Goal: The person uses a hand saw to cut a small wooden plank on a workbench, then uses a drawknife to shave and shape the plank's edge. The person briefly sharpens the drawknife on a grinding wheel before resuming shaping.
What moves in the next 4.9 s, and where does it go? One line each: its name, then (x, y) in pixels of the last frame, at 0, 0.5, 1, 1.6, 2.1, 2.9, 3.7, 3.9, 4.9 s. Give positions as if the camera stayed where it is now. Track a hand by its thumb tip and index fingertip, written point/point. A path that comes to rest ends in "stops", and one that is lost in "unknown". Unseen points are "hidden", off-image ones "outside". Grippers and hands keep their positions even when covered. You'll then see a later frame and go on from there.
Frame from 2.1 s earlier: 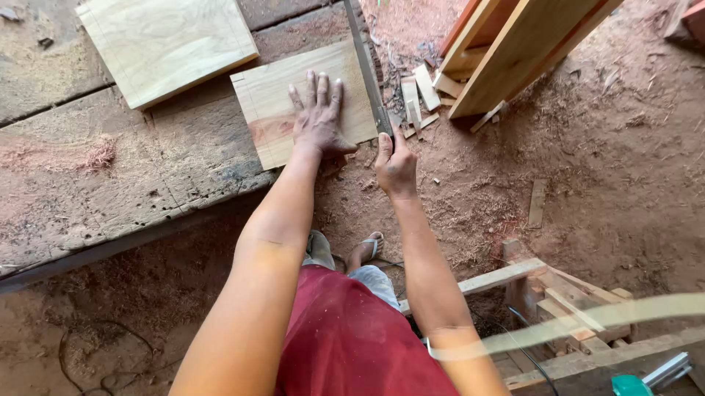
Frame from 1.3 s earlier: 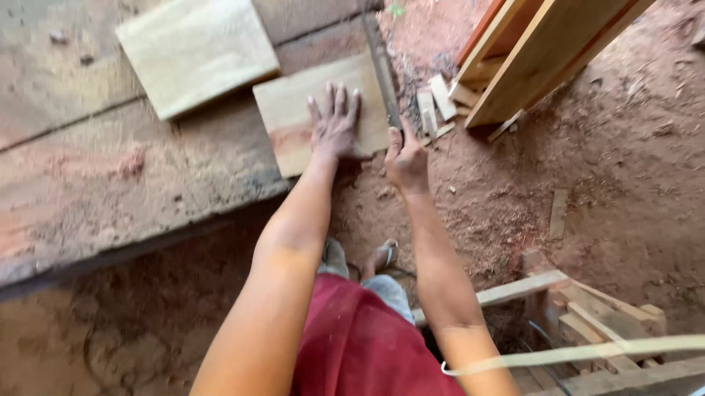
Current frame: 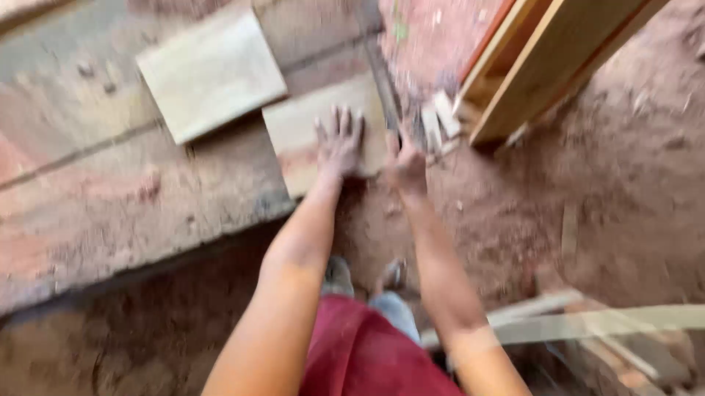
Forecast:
hand saw with black handle: (382, 82) (397, 144) (411, 187) (403, 156) (386, 82) (399, 139) (386, 101) (389, 124) (422, 215)
left hand: (357, 147)/(362, 116) (381, 179)/(361, 114) (381, 169)/(364, 109) (381, 172)/(365, 109) (386, 182)/(369, 115) (383, 170)/(368, 111) (381, 177)/(366, 113) (385, 182)/(365, 115) (351, 155)/(370, 118)
right hand: (391, 136)/(394, 126) (410, 219)/(414, 201) (434, 272)/(440, 252) (422, 241)/(424, 224) (401, 133)/(410, 128) (418, 207)/(426, 190) (395, 141)/(408, 124) (400, 166)/(411, 145) (447, 310)/(452, 289)

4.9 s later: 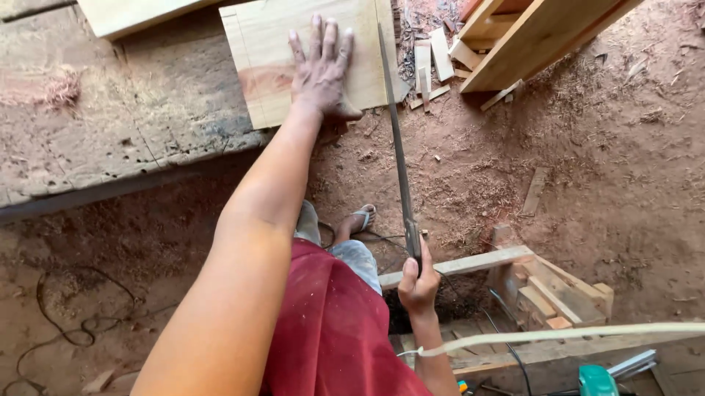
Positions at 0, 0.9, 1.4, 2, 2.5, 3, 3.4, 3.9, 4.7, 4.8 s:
hand saw with black handle: (400, 160) (398, 155) (391, 63) (389, 60) (388, 32) (405, 120) (397, 55) (390, 10) outside (392, 2)
left hand: (323, 78)/(349, 29) (366, 118)/(344, 28) (360, 117)/(344, 29) (352, 103)/(344, 26) (370, 109)/(352, 16) (355, 89)/(359, 22) (370, 109)/(356, 22) (361, 109)/(348, 19) (353, 92)/(352, 29) (365, 112)/(356, 23)
right hand: (414, 262)/(423, 241) (412, 259)/(421, 238) (396, 137)/(401, 114) (398, 140)/(403, 114) (401, 119)/(413, 96) (419, 213)/(422, 193) (407, 149)/(410, 125) (402, 96)/(412, 74) (388, 43)/(396, 19) (395, 90)/(402, 66)

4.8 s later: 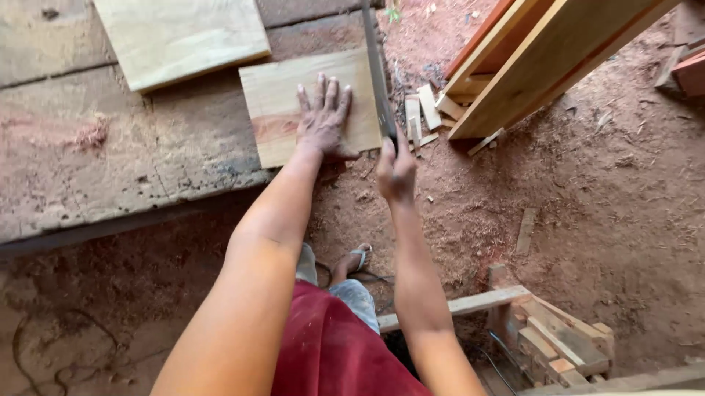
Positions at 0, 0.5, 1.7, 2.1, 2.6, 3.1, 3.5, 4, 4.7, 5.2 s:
hand saw with black handle: (377, 75) (379, 68) (395, 185) (372, 32) (384, 131) (387, 166) (375, 75) (388, 173) (388, 173) (383, 100)
left hand: (355, 162)/(348, 89) (349, 146)/(356, 99) (355, 148)/(347, 87) (351, 154)/(354, 94) (363, 161)/(349, 93) (362, 159)/(349, 88) (359, 158)/(345, 82) (361, 157)/(345, 86) (323, 116)/(347, 86) (338, 112)/(349, 84)
right hand: (381, 144)/(387, 124) (387, 129)/(391, 111) (407, 269)/(414, 249) (381, 82)/(389, 70) (396, 206)/(403, 184) (400, 251)/(407, 229) (387, 139)/(394, 120) (400, 255)/(403, 233) (397, 253)/(405, 232) (397, 166)/(405, 146)

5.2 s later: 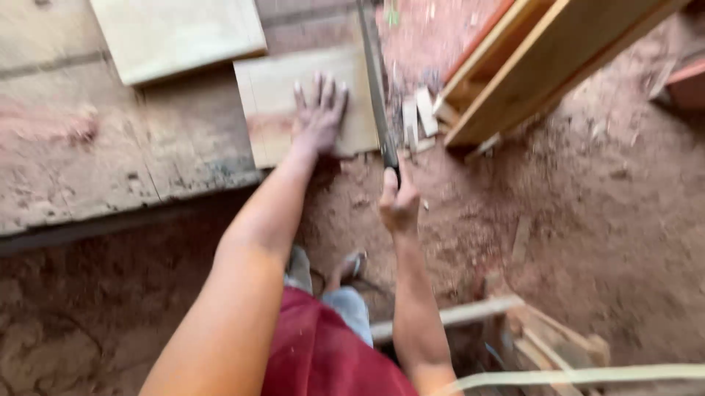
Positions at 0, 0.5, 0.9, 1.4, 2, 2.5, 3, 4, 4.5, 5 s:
hand saw with black handle: (378, 105) (379, 131) (383, 146) (367, 50) (371, 53) (383, 188) (377, 134) (371, 117) (385, 172) (365, 68)
left hand: (331, 115)/(343, 87) (356, 166)/(343, 89) (342, 130)/(345, 83) (346, 161)/(340, 99) (345, 149)/(346, 96) (349, 162)/(339, 92) (348, 162)/(341, 91) (357, 173)/(342, 99) (327, 135)/(347, 97) (353, 173)/(341, 97)
right hand: (391, 173)/(400, 152) (386, 205)/(390, 183) (389, 225)/(394, 203) (380, 114)/(393, 98) (376, 120)/(383, 102) (397, 269)/(402, 247) (382, 207)/(386, 185) (384, 187)/(391, 164) (397, 259)/(406, 237) (372, 117)/(384, 101)

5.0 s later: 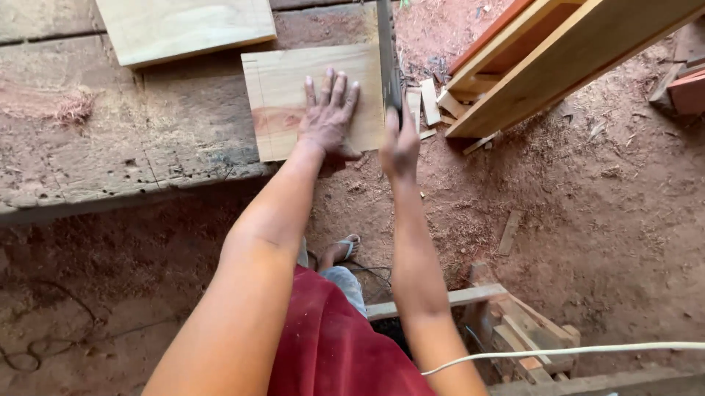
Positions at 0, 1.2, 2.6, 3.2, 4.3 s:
hand saw with black handle: (389, 57) (388, 80) (388, 112) (390, 205) (390, 127)
left hand: (361, 165)/(357, 83) (363, 167)/(358, 87) (324, 119)/(355, 88) (356, 144)/(355, 84) (351, 127)/(352, 83)
right hand: (391, 112)/(403, 93) (391, 149)/(403, 128) (389, 174)/(398, 152) (396, 305)/(405, 283) (390, 185)/(397, 164)

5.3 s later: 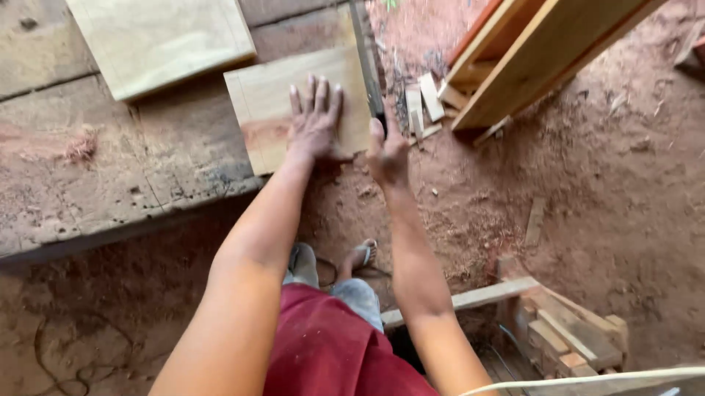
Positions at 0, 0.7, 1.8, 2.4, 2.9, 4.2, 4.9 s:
hand saw with black handle: (367, 64) (368, 77) (364, 72) (385, 169) (379, 148) (371, 115) (378, 154)
left hand: (349, 160)/(341, 88) (344, 134)/(340, 88) (354, 160)/(337, 84) (341, 133)/(344, 97) (356, 158)/(338, 81) (348, 161)/(335, 85) (312, 131)/(338, 93)
right hand: (376, 122)/(389, 101) (381, 144)/(392, 122) (376, 142)/(379, 119) (392, 249)/(398, 225) (395, 231)/(398, 208) (386, 195)/(388, 172) (391, 226)/(397, 201)

